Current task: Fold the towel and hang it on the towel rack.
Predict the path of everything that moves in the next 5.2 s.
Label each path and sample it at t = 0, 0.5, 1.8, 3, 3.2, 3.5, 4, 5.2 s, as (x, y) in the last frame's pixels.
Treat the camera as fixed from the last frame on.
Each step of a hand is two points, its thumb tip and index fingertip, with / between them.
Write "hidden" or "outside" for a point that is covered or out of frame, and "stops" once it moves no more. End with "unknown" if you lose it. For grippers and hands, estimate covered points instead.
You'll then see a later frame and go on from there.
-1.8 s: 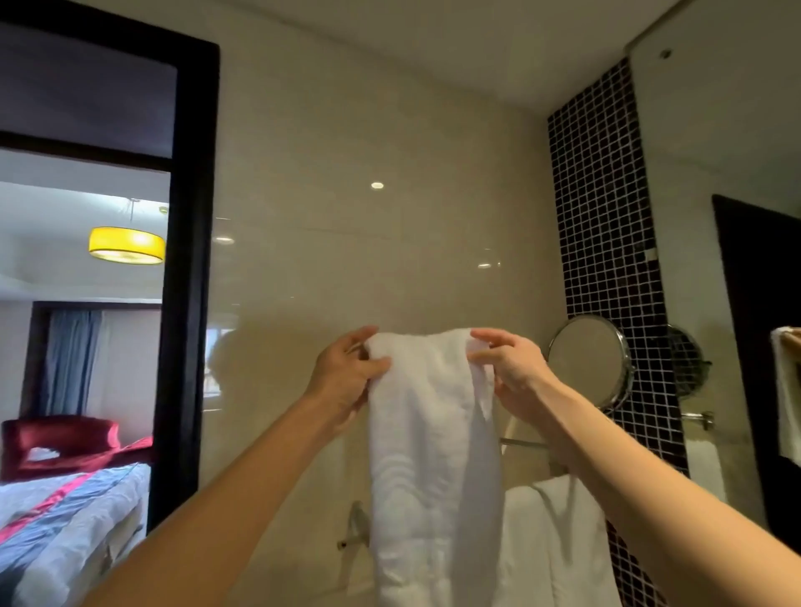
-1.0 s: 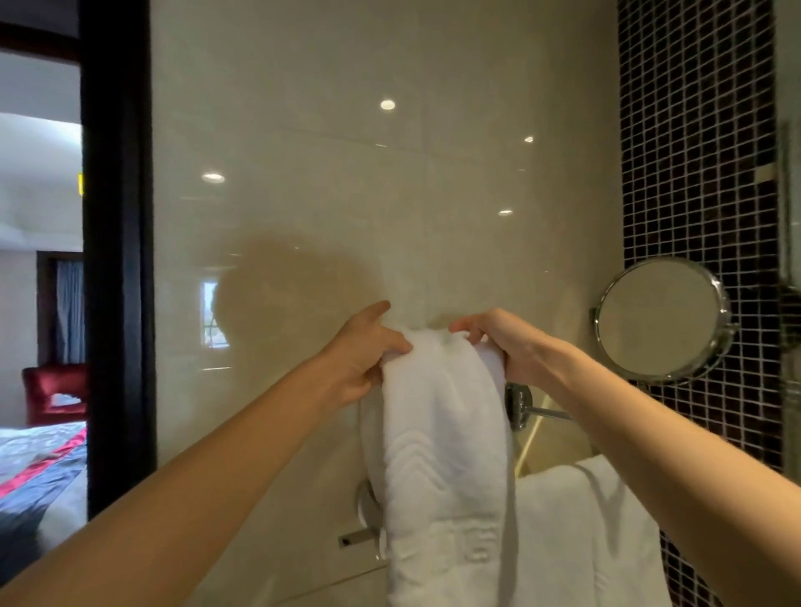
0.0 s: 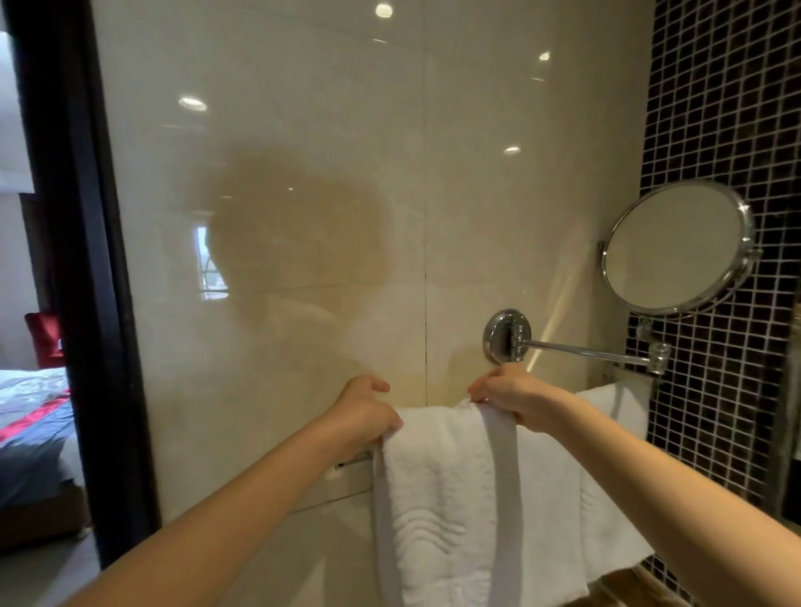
white embossed towel: (446, 513) (440, 521) (448, 529) (441, 552) (446, 540) (429, 537) (435, 533) (437, 523)
left hand: (396, 426)/(388, 389) (399, 430)/(412, 400) (423, 443)/(414, 438) (417, 468)/(422, 452) (421, 558)/(430, 542) outside/(367, 597) outside outside
right hand: (471, 399)/(472, 402) (476, 415)/(469, 410) (526, 438)/(519, 440) (441, 436)/(425, 412) (425, 441)/(409, 426) (420, 443)/(408, 429) (425, 446)/(413, 432) (429, 441)/(413, 426)

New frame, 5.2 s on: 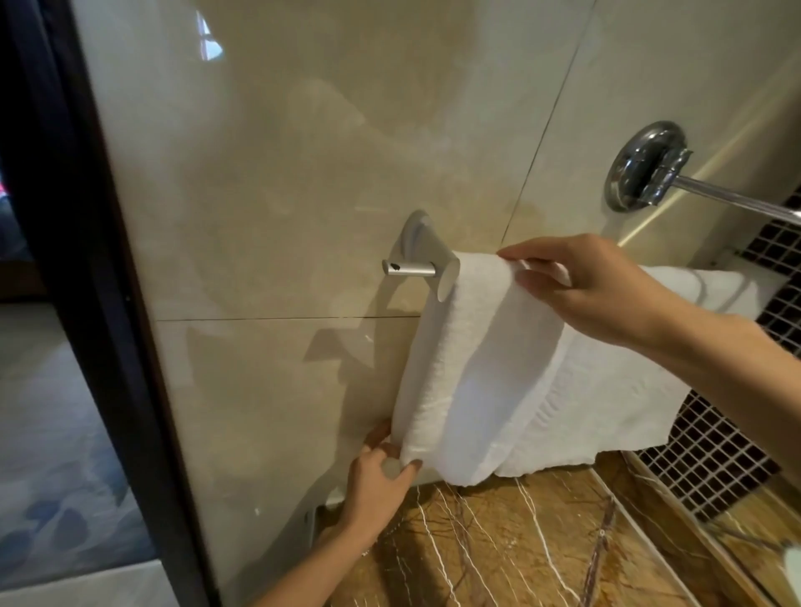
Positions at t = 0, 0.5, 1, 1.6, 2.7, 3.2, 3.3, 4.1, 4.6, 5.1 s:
left hand: (420, 462)/(412, 457) (406, 465)/(396, 461) (406, 460)/(395, 470) (411, 490)/(405, 475) (412, 493)/(401, 476) (412, 487)/(398, 471) (410, 484)/(399, 467) (412, 477)/(402, 468) (415, 479)/(399, 455) (417, 483)/(396, 457)
right hand: (516, 271)/(494, 249) (512, 280)/(496, 248) (547, 289)/(533, 248) (517, 276)/(495, 256) (494, 279)/(489, 276) (503, 265)/(477, 262) (504, 265)/(484, 271) (507, 262)/(478, 263) (492, 275)/(485, 261) (503, 268)/(482, 260)

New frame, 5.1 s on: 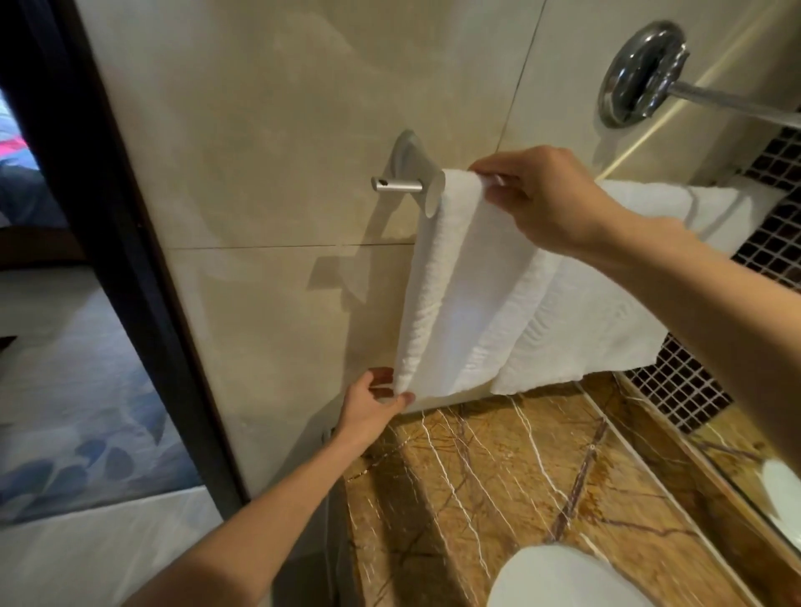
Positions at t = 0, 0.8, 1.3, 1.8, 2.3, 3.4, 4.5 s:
white embossed towel: (473, 288) (470, 291) (466, 289) (469, 291) (465, 294) (467, 314) (472, 301)
left hand: (418, 399)/(399, 379) (418, 399)/(405, 387) (416, 390)/(411, 385) (403, 391)/(400, 398) (399, 392)/(404, 397) (362, 228)/(371, 221) (526, 178)/(512, 181)
right hand: (490, 184)/(470, 179) (494, 188)/(487, 165) (490, 204)/(495, 169) (499, 198)/(491, 167) (500, 196)/(491, 168) (494, 202)/(486, 179) (549, 218)/(546, 167)

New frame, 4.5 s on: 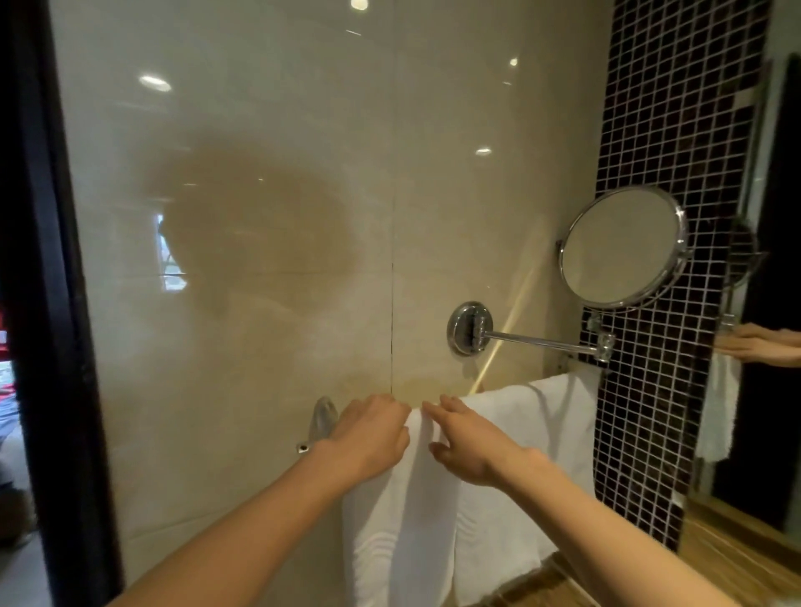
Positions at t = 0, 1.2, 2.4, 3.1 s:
left hand: (405, 418)/(399, 419) (530, 397)/(522, 378) (479, 410)/(464, 402) (425, 447)/(396, 427)
right hand: (431, 440)/(423, 401) (568, 406)/(537, 374) (521, 423)/(496, 390) (467, 435)/(430, 404)

